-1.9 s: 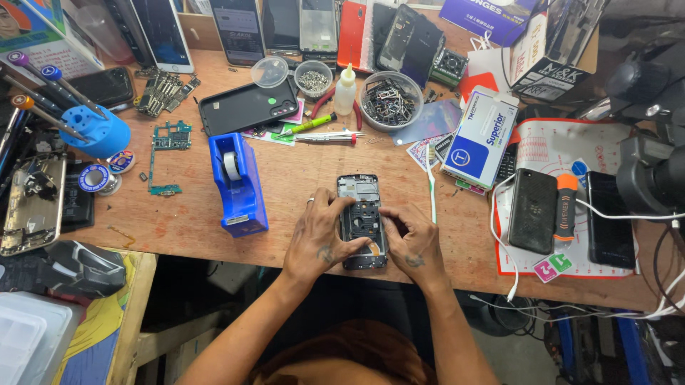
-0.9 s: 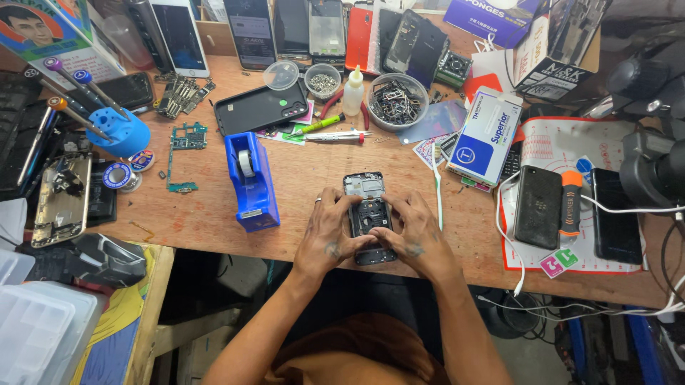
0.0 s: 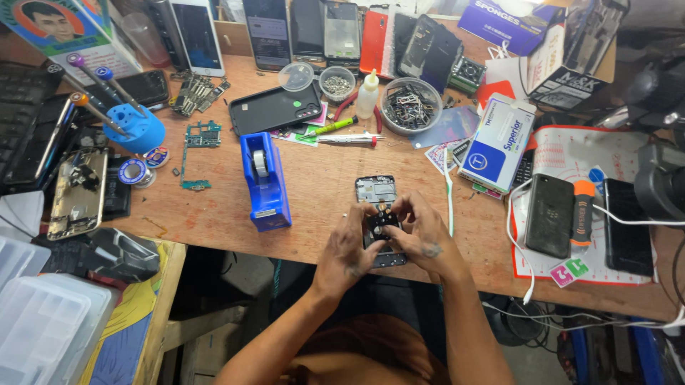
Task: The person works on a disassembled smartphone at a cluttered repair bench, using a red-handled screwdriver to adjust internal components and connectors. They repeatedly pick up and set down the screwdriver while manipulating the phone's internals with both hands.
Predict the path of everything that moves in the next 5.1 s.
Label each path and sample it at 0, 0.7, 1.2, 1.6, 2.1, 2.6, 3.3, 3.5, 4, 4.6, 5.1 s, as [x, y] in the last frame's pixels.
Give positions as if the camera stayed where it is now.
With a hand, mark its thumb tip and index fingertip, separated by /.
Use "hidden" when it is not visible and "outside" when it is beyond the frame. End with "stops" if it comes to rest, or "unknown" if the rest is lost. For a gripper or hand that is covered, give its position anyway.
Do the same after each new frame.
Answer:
small black cover plate: [381, 222] [261, 225] [249, 207] [210, 231] [221, 227] [221, 225] [231, 224] stops
blue tape dispenser: [264, 181] [264, 181] [264, 181] [264, 181] [264, 181] [264, 181] [253, 152] [253, 155] [260, 143] stops
left hand: [384, 242]/[372, 210] [249, 230]/[252, 230] [236, 214]/[238, 214] [211, 236]/[202, 229] [226, 242]/[201, 221] [230, 232]/[196, 216] [250, 186]/[223, 168] [240, 184]/[211, 159] [237, 161]/[208, 119] [247, 154]/[185, 120] [370, 236]/[354, 207]
right hand: [387, 231]/[398, 212] [258, 249]/[260, 208] [248, 221]/[247, 189] [221, 249]/[224, 218] [234, 245]/[231, 210] [243, 241]/[240, 210] [261, 242]/[268, 210] [263, 241]/[268, 210] [265, 238]/[272, 208] [288, 240]/[291, 210] [405, 235]/[412, 219]

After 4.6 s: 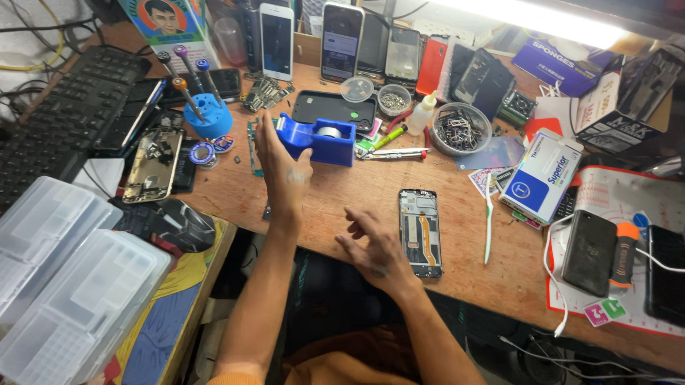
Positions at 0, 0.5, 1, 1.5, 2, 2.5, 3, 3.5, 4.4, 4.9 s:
disassembled smartphone frame: [420, 232] [420, 233] [419, 235] [418, 233] [421, 234] [424, 233] [420, 231] [423, 232] [430, 233] [432, 245]
red-capped precision screwdriver: [400, 156] [400, 156] [400, 156] [400, 156] [400, 156] [400, 156] [400, 156] [397, 157] [479, 215] [445, 228]
left hand: [310, 150]/[264, 111] [416, 244]/[404, 214] [409, 235]/[408, 212] [413, 229]/[411, 221] [412, 228]/[410, 223] [416, 230]/[407, 218] [405, 225]/[401, 213] [408, 225]/[403, 216] [425, 250]/[403, 213] [410, 276]/[397, 206]
right hand: [337, 235]/[343, 208] [449, 249]/[458, 234] [440, 249]/[448, 229] [444, 244]/[454, 227] [443, 236]/[450, 225] [423, 163]/[421, 154] [435, 184]/[437, 177] [407, 163]/[409, 156] [475, 221]/[477, 207] [428, 230]/[456, 204]

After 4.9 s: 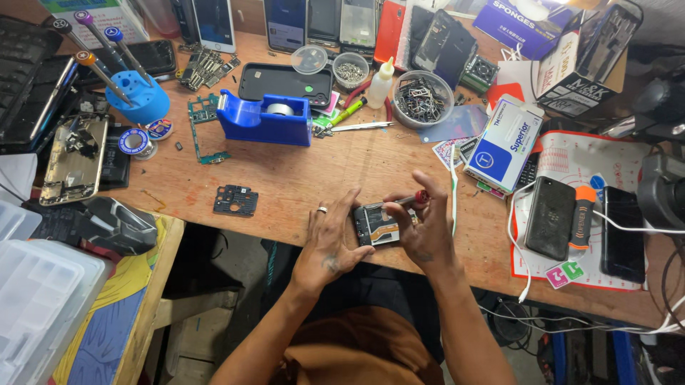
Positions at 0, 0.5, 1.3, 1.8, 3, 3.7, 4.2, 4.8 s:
red-capped precision screwdriver: [407, 202] [386, 196] [369, 193] [373, 195] [377, 192] [388, 193] [386, 192] [383, 190]
small clear screw cup with hinged lid: [350, 70] [350, 70] [350, 70] [350, 70] [350, 70] [350, 70] [355, 69] [357, 98]
left hand: [373, 253]/[356, 184] [372, 250]/[354, 183] [380, 249]/[355, 184] [371, 250]/[355, 186] [364, 217]/[358, 199] [345, 137]/[345, 138] [346, 82]/[353, 79] [355, 118]/[355, 115]
right hand: [388, 206]/[415, 177] [372, 197]/[387, 169] [365, 196]/[368, 167] [362, 201]/[370, 172] [376, 199]/[384, 173] stops

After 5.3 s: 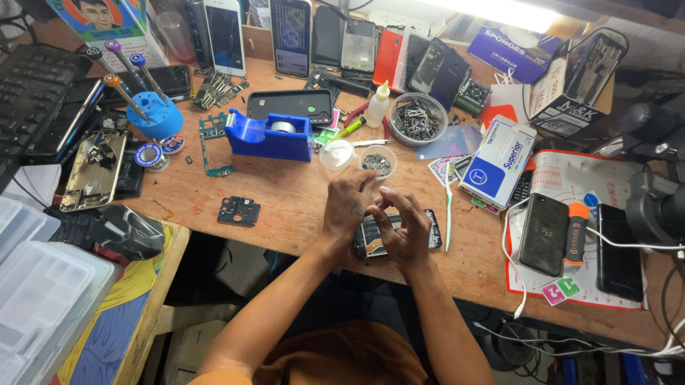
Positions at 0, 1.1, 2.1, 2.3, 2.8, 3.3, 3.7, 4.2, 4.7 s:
red-capped precision screwdriver: [380, 203] [372, 206] [413, 194] [416, 192] [407, 196] [368, 209] [364, 209] [365, 206] [365, 213]
left hand: [377, 177]/[377, 170] [356, 222]/[356, 214] [370, 185]/[365, 186] [384, 166]/[381, 164] [363, 195]/[363, 193] [366, 253]/[349, 221] stops
right hand: [369, 210]/[383, 188] [371, 212]/[379, 187] [413, 196]/[433, 175] [414, 195]/[435, 174] [403, 199]/[424, 178] [369, 215]/[379, 192] [361, 214]/[370, 195] [363, 216]/[366, 194] [361, 219]/[369, 200]

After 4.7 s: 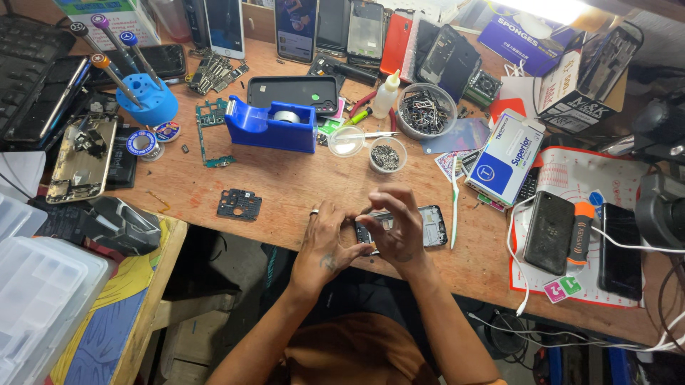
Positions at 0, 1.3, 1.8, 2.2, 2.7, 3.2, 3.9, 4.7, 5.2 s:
red-capped precision screwdriver: [371, 209] [373, 204] [375, 203] [378, 204] [385, 200] [416, 190] [417, 188] [382, 209] [378, 210]
left hand: [372, 252]/[356, 214] [371, 250]/[354, 214] [364, 231]/[353, 214] [360, 221]/[355, 215] [360, 216]/[353, 214] [373, 176]/[368, 179] [363, 179]/[364, 177] [375, 262]/[354, 210] [381, 264]/[354, 210]
right hand: [367, 214]/[377, 195] [368, 216]/[376, 191] [368, 211]/[381, 186] [374, 210]/[390, 187] [382, 206]/[398, 185] [413, 195]/[438, 177] [413, 191]/[441, 174] [372, 217]/[388, 191] [371, 219]/[384, 195]

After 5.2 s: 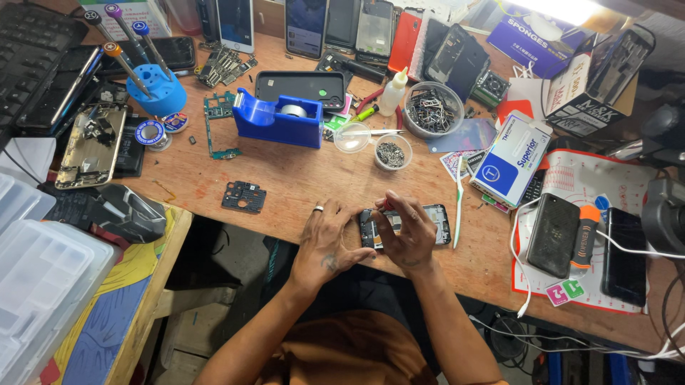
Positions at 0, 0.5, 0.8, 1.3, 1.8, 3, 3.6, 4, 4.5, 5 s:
red-capped precision screwdriver: [382, 206] [370, 217] [371, 211] [378, 209] [380, 206] [384, 202] stops
left hand: [383, 260]/[357, 206] [372, 253]/[362, 207] [379, 254]/[361, 204] [383, 257]/[362, 204] [379, 255]/[364, 203] [371, 235]/[363, 209] [313, 66]/[309, 29] [323, 77]/[313, 28] [320, 67]/[313, 20] [362, 214]/[370, 208]
right hand: [374, 215]/[388, 191] [359, 222]/[371, 205] [369, 217]/[373, 199] [375, 214]/[379, 197] [377, 213]/[383, 191] [378, 213]/[390, 188] [383, 208]/[395, 186] stops

